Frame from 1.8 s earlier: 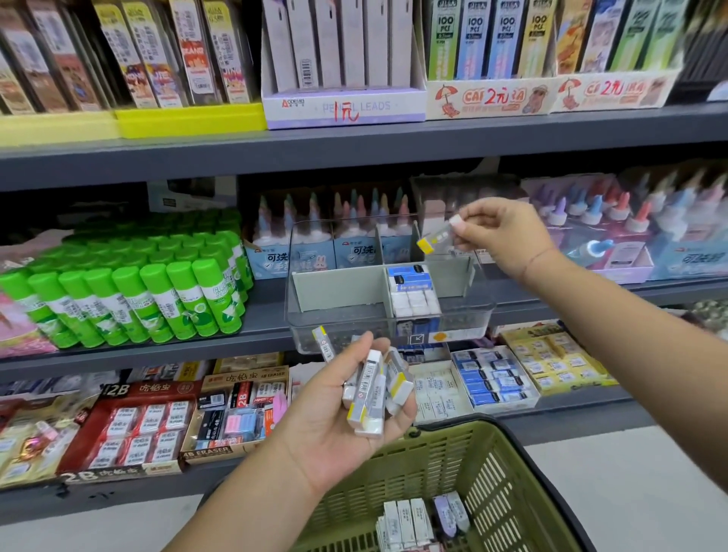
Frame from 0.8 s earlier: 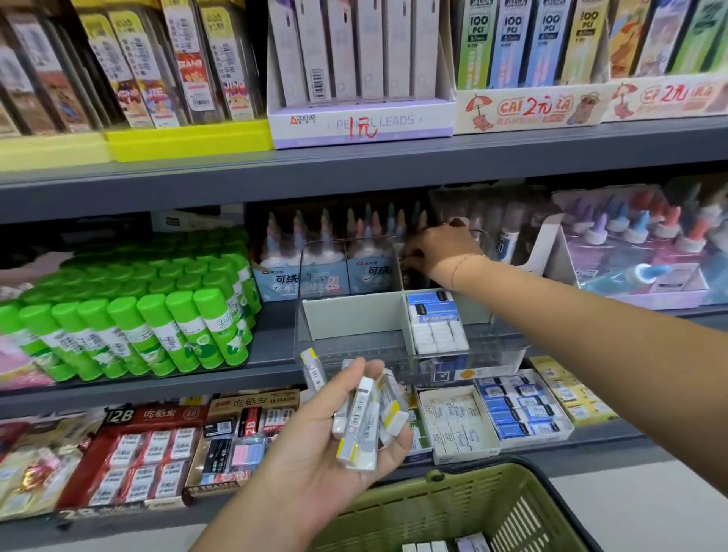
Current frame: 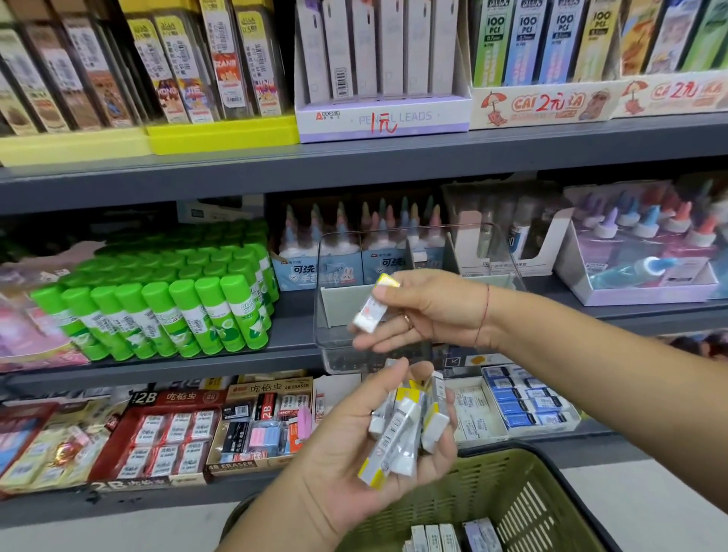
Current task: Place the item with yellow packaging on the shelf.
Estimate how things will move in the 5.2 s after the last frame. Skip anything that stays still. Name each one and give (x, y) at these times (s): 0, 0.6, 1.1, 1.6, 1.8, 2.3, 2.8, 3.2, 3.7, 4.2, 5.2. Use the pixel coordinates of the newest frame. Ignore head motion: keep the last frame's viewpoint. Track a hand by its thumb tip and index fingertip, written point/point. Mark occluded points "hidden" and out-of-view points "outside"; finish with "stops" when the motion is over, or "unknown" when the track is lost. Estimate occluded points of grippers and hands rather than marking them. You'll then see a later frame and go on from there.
bunch of white erasers with yellow-tipped sleeves: (404, 426) (374, 396) (368, 390) (371, 391) (370, 392) (364, 384) (360, 401) (358, 381) (359, 380) (357, 378) (360, 387)
white eraser with yellow-tipped sleeve: (375, 303) (435, 224) (437, 246) hidden hidden hidden hidden hidden hidden hidden hidden
white eraser with yellow-tipped sleeve: hidden hidden hidden hidden hidden hidden (352, 374) (437, 245) hidden hidden hidden
left hand: (422, 363)/(443, 370) (385, 340)/(405, 344) (380, 335)/(398, 338) (382, 339)/(401, 341) (382, 341)/(400, 342) (369, 329)/(387, 334) (358, 329)/(381, 344) (358, 326)/(374, 338) (360, 329)/(375, 341) (357, 325)/(373, 334) (367, 334)/(386, 335)
right hand: (368, 294)/(365, 311) (440, 233)/(455, 228) (436, 237)/(438, 231) (436, 243)/(436, 231) (443, 233)/(443, 213) (364, 327)/(369, 298) (366, 375)/(361, 356) (442, 237)/(439, 228) (415, 257)/(421, 250) (370, 361)/(381, 327) (451, 250)/(456, 243)

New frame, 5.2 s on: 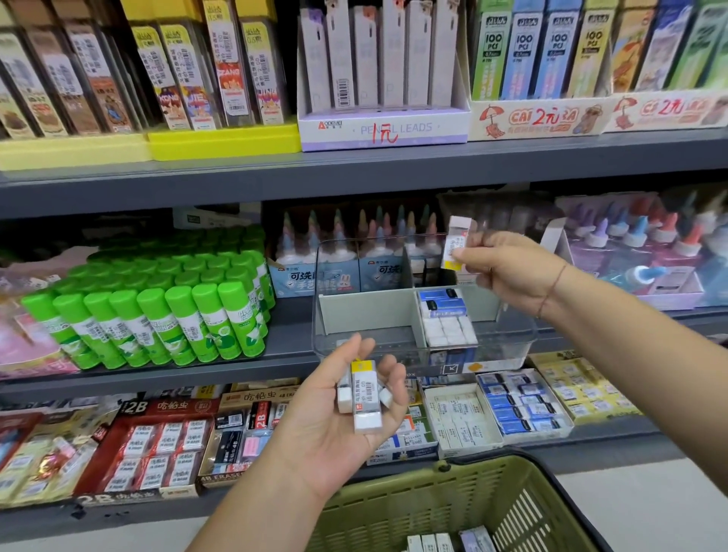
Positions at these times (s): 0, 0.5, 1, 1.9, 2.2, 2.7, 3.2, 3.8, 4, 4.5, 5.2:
bunch of white erasers with yellow-tipped sleeves: (363, 394) (365, 391) (365, 393) (362, 393) (366, 392) (366, 378) (372, 370) (354, 373) (359, 375) (368, 366) (351, 369)
white eraser with yellow-tipped sleeve: (456, 242) (434, 265) hidden hidden hidden hidden hidden hidden hidden hidden hidden
white eraser with yellow-tipped sleeve: hidden hidden hidden (383, 365) (444, 244) hidden hidden hidden hidden hidden hidden
white eraser with yellow-tipped sleeve: hidden hidden hidden hidden hidden hidden hidden (432, 256) (451, 247) hidden hidden
white eraser with yellow-tipped sleeve: hidden hidden hidden hidden hidden hidden hidden hidden hidden (376, 359) (369, 345)
left hand: (371, 341)/(389, 342) (372, 340)/(388, 340) (372, 339)/(389, 341) (368, 348)/(387, 344) (374, 346)/(393, 348) (372, 338)/(396, 347) (378, 336)/(392, 340) (370, 347)/(376, 352) (374, 350)/(388, 353) (377, 345)/(401, 353) (362, 337)/(384, 337)
right hand: (451, 257)/(456, 250) (436, 252)/(429, 241) (430, 259)/(428, 256) (373, 378)/(362, 353) (453, 237)/(451, 231) (417, 273)/(423, 264) (382, 291)/(391, 292) (434, 275)/(441, 279) (454, 242)/(451, 233) (432, 268)/(436, 260) (379, 362)/(396, 353)

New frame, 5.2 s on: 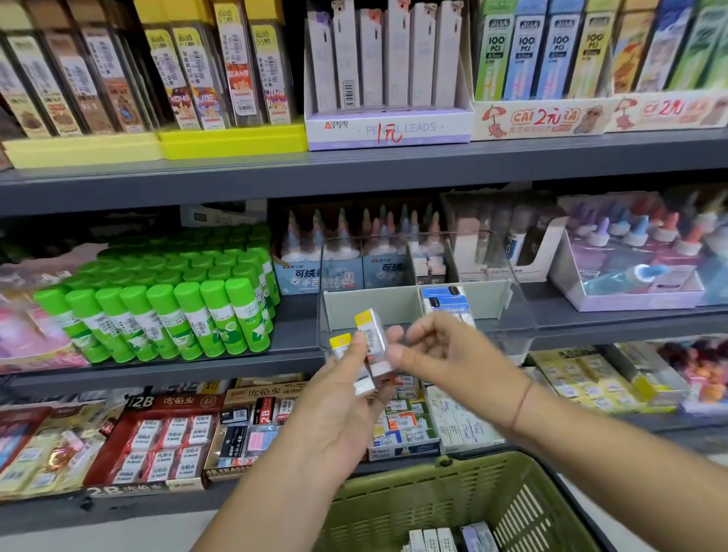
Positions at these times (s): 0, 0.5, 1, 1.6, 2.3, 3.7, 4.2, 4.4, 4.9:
white eraser with yellow-tipped sleeve: (373, 340) (441, 249) hidden hidden hidden hidden hidden hidden hidden
white eraser with yellow-tipped sleeve: hidden (347, 332) (365, 355) (339, 330) (450, 260) hidden hidden hidden hidden
left hand: (366, 333)/(387, 333) (358, 325)/(367, 314) (379, 346)/(381, 327) (321, 295)/(370, 320) (410, 384)/(387, 320) outside/(241, 500) outside/(236, 503) stops
right hand: (383, 356)/(400, 348) (452, 249)/(457, 248) (422, 271)/(425, 262) (389, 296)/(391, 310) (456, 257)/(458, 249) outside outside outside outside

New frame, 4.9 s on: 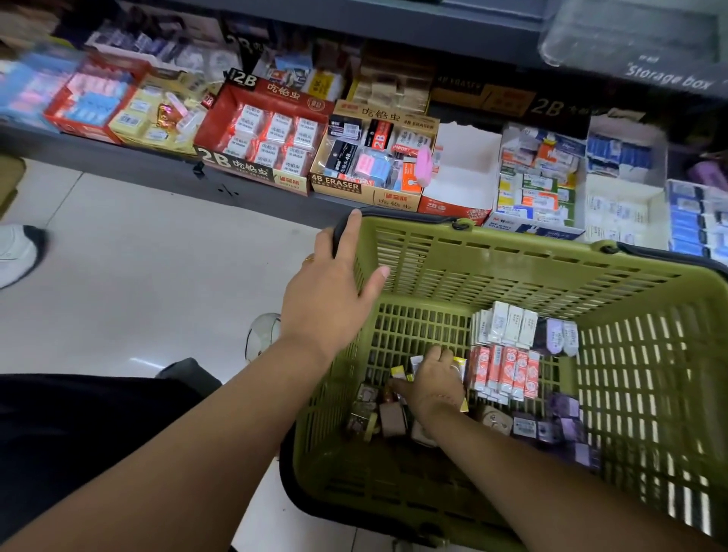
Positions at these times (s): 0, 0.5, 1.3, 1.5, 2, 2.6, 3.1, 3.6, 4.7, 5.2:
bunch of white erasers with yellow-tipped sleeves: (412, 369) (412, 345) (405, 348) (422, 332) (461, 291) (373, 251) (387, 281) (409, 297) (392, 320) (386, 318)
white eraser with yellow-tipped sleeve: hidden hidden (383, 336) (383, 336) (383, 336) (383, 336) (389, 339) (427, 300) hidden hidden
white eraser with yellow-tipped sleeve: hidden hidden hidden (457, 409) (457, 409) (457, 409) (457, 409) (457, 409) (457, 409) (439, 372)
left hand: (385, 261)/(353, 201) (384, 262)/(353, 203) (385, 264)/(353, 206) (388, 265)/(355, 209) (456, 252)/(471, 240) (403, 223)/(406, 223) (402, 233)/(418, 251) (426, 235)/(447, 283) (417, 295)/(412, 305) (407, 294)/(404, 303)
right hand: (391, 376)/(430, 351) (393, 364)/(432, 323) (398, 369)/(416, 344) (411, 355)/(429, 329) (427, 307)/(459, 274) (407, 324)/(426, 314) (379, 351)/(398, 316) (419, 326)/(427, 269) (440, 409)/(425, 343) (429, 380)/(435, 325)

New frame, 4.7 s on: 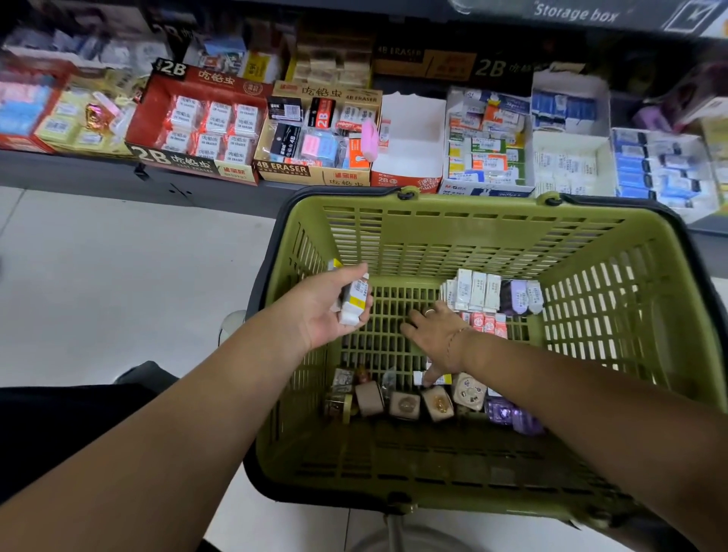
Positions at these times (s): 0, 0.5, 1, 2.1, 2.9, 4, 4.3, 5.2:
bunch of white erasers with yellow-tipped sleeves: (351, 298) (346, 297) (346, 298) (379, 273) outside outside outside outside
white eraser with yellow-tipped sleeve: (432, 378) (412, 345) (403, 346) (410, 262) hidden hidden hidden hidden
left hand: (374, 270)/(371, 280) (364, 270)/(363, 280) (365, 272)/(363, 283) (390, 222)/(404, 250) outside outside outside outside
right hand: (418, 381)/(398, 319) (404, 355)/(406, 300) (405, 364)/(393, 311) (395, 292)/(393, 238) outside outside outside outside

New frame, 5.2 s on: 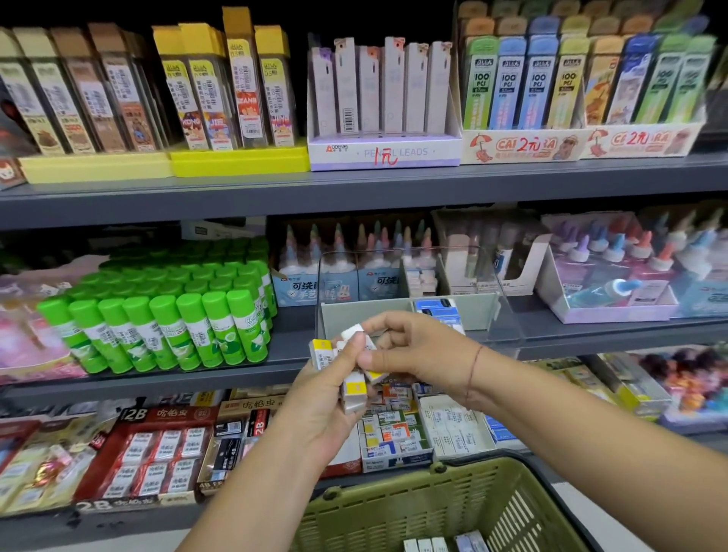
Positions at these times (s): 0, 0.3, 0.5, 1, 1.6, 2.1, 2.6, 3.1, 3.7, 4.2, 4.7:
bunch of white erasers with yellow-tipped sleeves: (341, 370) (348, 367) (341, 365) (347, 364) (345, 362) (356, 378) (353, 364) (351, 363) (347, 365) (364, 369) (321, 356)
white eraser with yellow-tipped sleeve: (364, 352) (410, 292) (445, 259) hidden hidden hidden hidden hidden hidden hidden hidden
white eraser with yellow-tipped sleeve: hidden hidden hidden hidden hidden (392, 370) (424, 280) hidden hidden hidden hidden
white eraser with yellow-tipped sleeve: hidden hidden hidden hidden hidden hidden hidden hidden (363, 350) (390, 367) (358, 368)
left hand: (370, 338)/(371, 338) (371, 340)/(369, 342) (355, 338)/(354, 337) (359, 341)/(363, 332) (362, 347)/(362, 330) (383, 358)/(386, 345) (363, 344)/(371, 342) (367, 343)/(381, 343) (366, 339)/(378, 339) (378, 348)/(395, 347) (362, 335)/(379, 336)
right hand: (356, 357)/(353, 338) (410, 299)/(408, 283) (448, 260)/(449, 245) (428, 288)/(426, 280) (393, 284)/(401, 292) (384, 367)/(371, 350) (430, 278)/(425, 268) (421, 293)/(423, 287) (366, 327)/(369, 337) (401, 299)/(401, 301) (340, 358)/(349, 338)

